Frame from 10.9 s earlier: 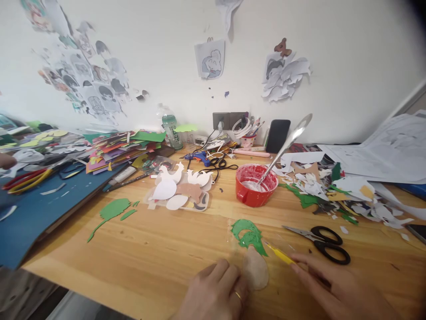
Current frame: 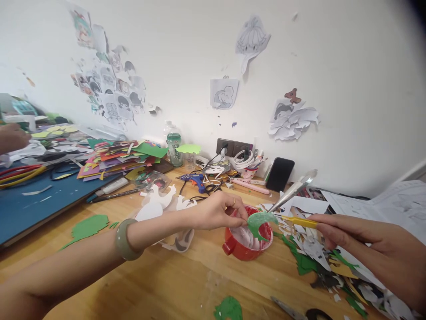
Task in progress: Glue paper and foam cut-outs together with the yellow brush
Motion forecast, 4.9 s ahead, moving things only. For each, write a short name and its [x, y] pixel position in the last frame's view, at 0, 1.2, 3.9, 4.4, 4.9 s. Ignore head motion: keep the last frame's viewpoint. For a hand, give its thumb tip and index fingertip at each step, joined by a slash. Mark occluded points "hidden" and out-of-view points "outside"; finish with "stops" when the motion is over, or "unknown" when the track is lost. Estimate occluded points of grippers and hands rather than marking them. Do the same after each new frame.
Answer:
yellow brush: [302, 221] [256, 226] hidden [245, 235] [249, 236]
green crescent hair cut-out: [260, 220] [239, 224] hidden [240, 237] [241, 235]
left hand: [245, 225]/[246, 225] [208, 223]/[212, 226] [206, 232]/[210, 238] stops
right hand: [323, 228]/[310, 224] [267, 220]/[272, 237] unknown

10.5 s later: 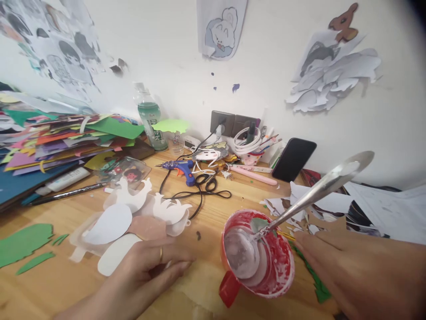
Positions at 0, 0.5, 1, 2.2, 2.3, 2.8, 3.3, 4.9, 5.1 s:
yellow brush: hidden hidden [301, 244] [353, 278] [348, 277] [328, 276] [333, 281] outside outside
green crescent hair cut-out: hidden hidden hidden [289, 237] [287, 237] [279, 239] [280, 242] outside outside
long metal spoon: [303, 204] [308, 200] [304, 199] [264, 186] stops
left hand: [184, 265]/[194, 263] [314, 213]/[308, 210] [340, 220]/[313, 229] [199, 250]/[207, 228] outside/[191, 312] outside outside outside outside

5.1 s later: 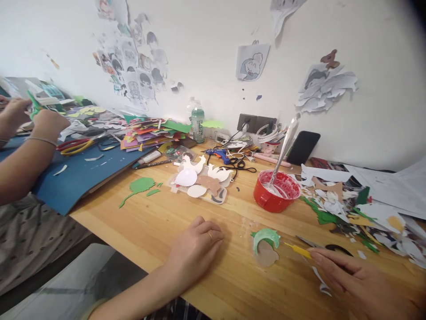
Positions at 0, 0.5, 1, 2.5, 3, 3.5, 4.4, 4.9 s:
yellow brush: [302, 252] [302, 254] [296, 254] hidden hidden [274, 260] [273, 253] [281, 250]
left hand: [219, 240]/[226, 242] [226, 247]/[231, 254] [237, 265]/[241, 271] [252, 287]/[258, 268] [250, 283]/[258, 267] stops
right hand: [315, 258]/[307, 252] [314, 255]/[305, 255] [310, 255]/[302, 261] unknown

